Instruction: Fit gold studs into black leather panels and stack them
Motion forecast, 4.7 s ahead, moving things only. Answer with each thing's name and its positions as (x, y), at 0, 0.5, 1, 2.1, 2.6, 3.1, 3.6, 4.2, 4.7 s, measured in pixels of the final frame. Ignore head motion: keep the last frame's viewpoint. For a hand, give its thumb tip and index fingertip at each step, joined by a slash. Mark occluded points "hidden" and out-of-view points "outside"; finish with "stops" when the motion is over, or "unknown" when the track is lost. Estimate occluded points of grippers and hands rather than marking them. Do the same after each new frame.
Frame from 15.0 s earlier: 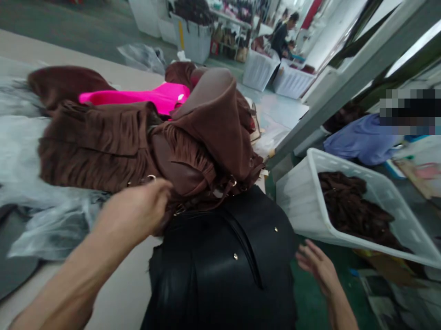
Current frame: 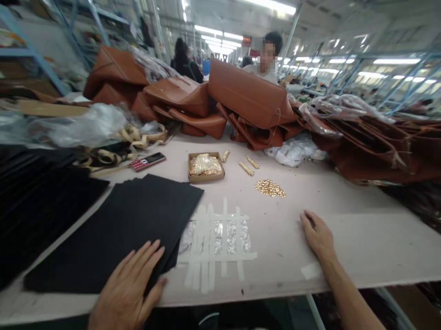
black leather panel: (124, 234) (124, 234) (124, 234) (124, 234) (124, 234) (143, 238) (164, 238) (149, 227) (149, 227)
strip of gold studs: (246, 169) (246, 169) (246, 169) (246, 169) (246, 169) (246, 169) (246, 169) (237, 168) (230, 179)
left hand: (160, 283)/(162, 253) (159, 285)/(160, 261) (153, 288)/(151, 270) (114, 232)/(105, 219) (125, 220)/(106, 212) (126, 224)/(106, 213) (135, 223)/(130, 227) (224, 211)/(226, 210) (225, 169)/(228, 173)

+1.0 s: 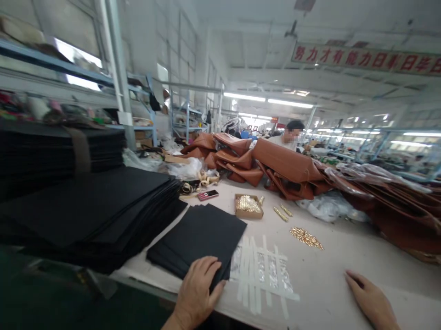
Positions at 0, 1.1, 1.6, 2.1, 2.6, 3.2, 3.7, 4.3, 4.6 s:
black leather panel: (201, 238) (201, 238) (201, 238) (212, 243) (224, 248) (214, 240) stops
strip of gold studs: (280, 214) (280, 214) (280, 214) (280, 214) (280, 214) (274, 210) (271, 215) (264, 215) (266, 226)
left hand: (220, 280)/(221, 265) (200, 231)/(196, 221) (200, 228)/(191, 220) (201, 231)/(189, 221) (207, 231)/(201, 235) (271, 235)/(272, 236) (270, 204)/(271, 208) (262, 212)/(263, 213) (263, 208)/(266, 215)

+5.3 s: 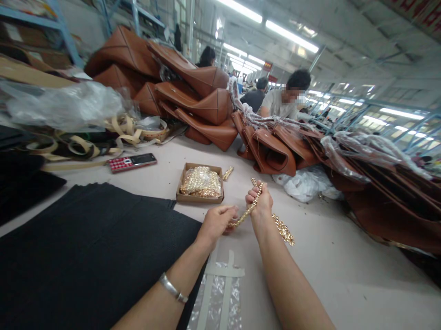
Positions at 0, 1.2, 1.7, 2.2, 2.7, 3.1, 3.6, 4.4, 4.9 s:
black leather panel: (103, 261) (103, 261) (103, 261) (103, 261) (103, 261) (103, 261) outside outside outside
strip of gold studs: (248, 209) (240, 191) (244, 193) stops
short strip of gold studs: hidden (228, 227) (251, 235) (198, 318) outside outside hidden hidden hidden
left hand: (240, 206)/(240, 211) (236, 201)/(242, 209) (258, 229)/(255, 243) outside/(200, 303) outside outside outside outside outside
right hand: (266, 176)/(259, 183) (239, 186)/(237, 184) (255, 235)/(252, 228) outside outside outside outside outside outside

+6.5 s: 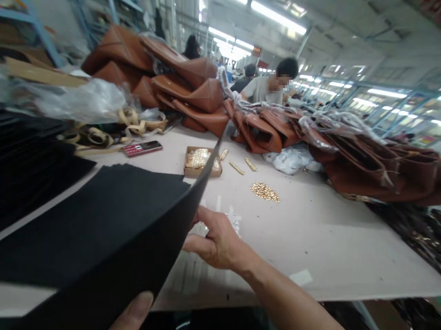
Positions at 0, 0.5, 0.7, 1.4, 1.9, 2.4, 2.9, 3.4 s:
black leather panel: (148, 261) (230, 238) (228, 239) (222, 241) (212, 247) (206, 246) (206, 242) (233, 260)
short strip of gold studs: hidden hidden hidden (224, 297) (224, 302) (182, 290) (180, 291) hidden
right hand: (171, 248)/(179, 234) (251, 219)/(245, 218) (271, 203)/(267, 200) (268, 199)/(268, 200) (224, 250)/(222, 257) (223, 250)/(223, 257) (222, 251)/(223, 248) (266, 248)/(259, 228)

